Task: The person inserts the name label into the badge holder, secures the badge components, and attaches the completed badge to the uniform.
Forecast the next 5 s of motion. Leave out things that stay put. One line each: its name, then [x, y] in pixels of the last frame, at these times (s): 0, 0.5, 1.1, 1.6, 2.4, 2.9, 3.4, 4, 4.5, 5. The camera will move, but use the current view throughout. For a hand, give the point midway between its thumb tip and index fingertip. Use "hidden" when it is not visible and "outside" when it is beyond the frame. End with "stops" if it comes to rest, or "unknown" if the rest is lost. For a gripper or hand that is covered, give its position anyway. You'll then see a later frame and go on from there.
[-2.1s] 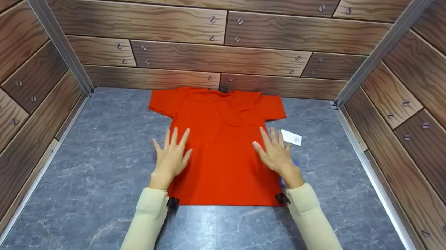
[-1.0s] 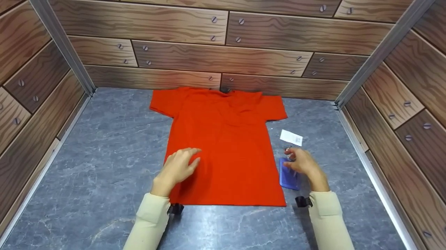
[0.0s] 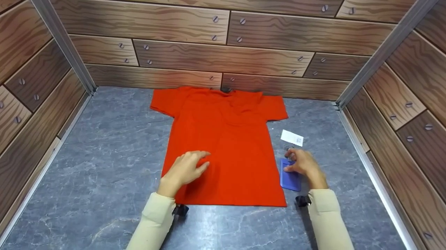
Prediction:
blue badge holder: [290, 175] [290, 175] [292, 176] [295, 176] [289, 166] [279, 162] [268, 163] [257, 162] [253, 162] [247, 162]
metal badge clip with clear strap: [289, 152] [291, 153] [290, 150] [292, 147] [295, 137] [288, 134] [279, 135] [269, 134] [264, 134] [259, 135]
left hand: [217, 161] [217, 162] [215, 162] [216, 162] [217, 160] [223, 158] [225, 158] [227, 158] stops
right hand: [289, 166] [290, 164] [292, 163] [295, 161] [295, 150] [288, 147] [279, 148] [269, 147] [264, 147] [259, 148]

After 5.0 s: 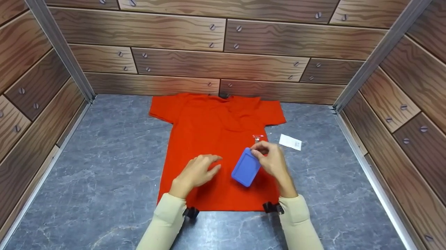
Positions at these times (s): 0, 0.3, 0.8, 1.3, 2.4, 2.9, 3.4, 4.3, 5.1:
blue badge holder: [246, 167] [242, 168] [236, 170] [232, 169] [223, 159] [219, 156] [218, 157] [221, 155] [221, 152]
metal badge clip with clear strap: [257, 140] [252, 140] [244, 142] [241, 142] [245, 143] [241, 151] [244, 150] [243, 155] [240, 159]
left hand: [228, 165] [230, 167] [232, 169] [233, 172] [226, 163] [223, 161] [223, 161] [224, 159] [221, 157]
right hand: [257, 152] [252, 153] [245, 155] [242, 156] [244, 154] [243, 155] [250, 148] [248, 155] [245, 164]

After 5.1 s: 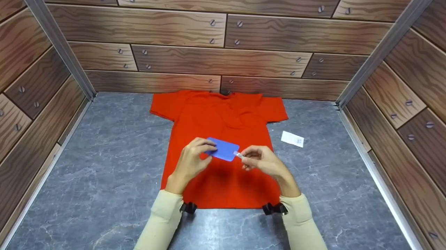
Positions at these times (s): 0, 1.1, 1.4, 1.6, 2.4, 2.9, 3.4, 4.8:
blue badge holder: [222, 149] [221, 155] [221, 159] [221, 160] [223, 159] [224, 158] stops
metal badge clip with clear strap: [241, 156] [239, 159] [236, 161] [233, 162] stops
left hand: [223, 155] [223, 157] [228, 160] [229, 163] [232, 169] stops
right hand: [247, 161] [243, 163] [241, 165] [238, 167] stops

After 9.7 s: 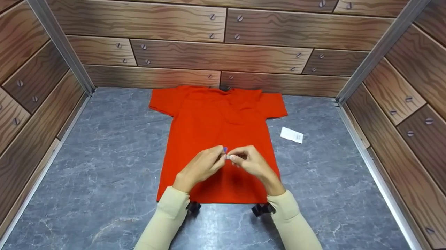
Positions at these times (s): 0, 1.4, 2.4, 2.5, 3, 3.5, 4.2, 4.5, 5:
blue badge holder: [225, 151] [222, 158] [220, 159] [218, 159] [220, 155] [224, 157] [220, 154] stops
metal badge clip with clear strap: [229, 157] [224, 155] [225, 153] [225, 153] [225, 152] [227, 151] [233, 152] [235, 153] [238, 155]
right hand: [234, 161] [230, 159] [232, 157] [233, 157] [235, 156] [237, 155] [241, 155] [243, 156] [249, 159]

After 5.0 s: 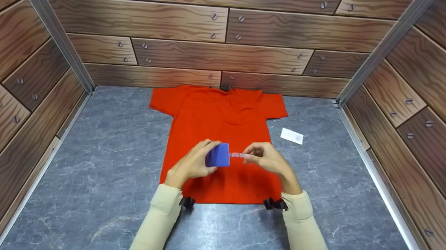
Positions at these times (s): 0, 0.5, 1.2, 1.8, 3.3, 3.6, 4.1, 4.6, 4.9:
metal badge clip with clear strap: [238, 155] [245, 156] [254, 159] [254, 163] stops
right hand: [249, 159] [255, 159] [263, 160] [264, 164] [262, 165] [262, 165] [263, 163] [257, 161] [252, 161]

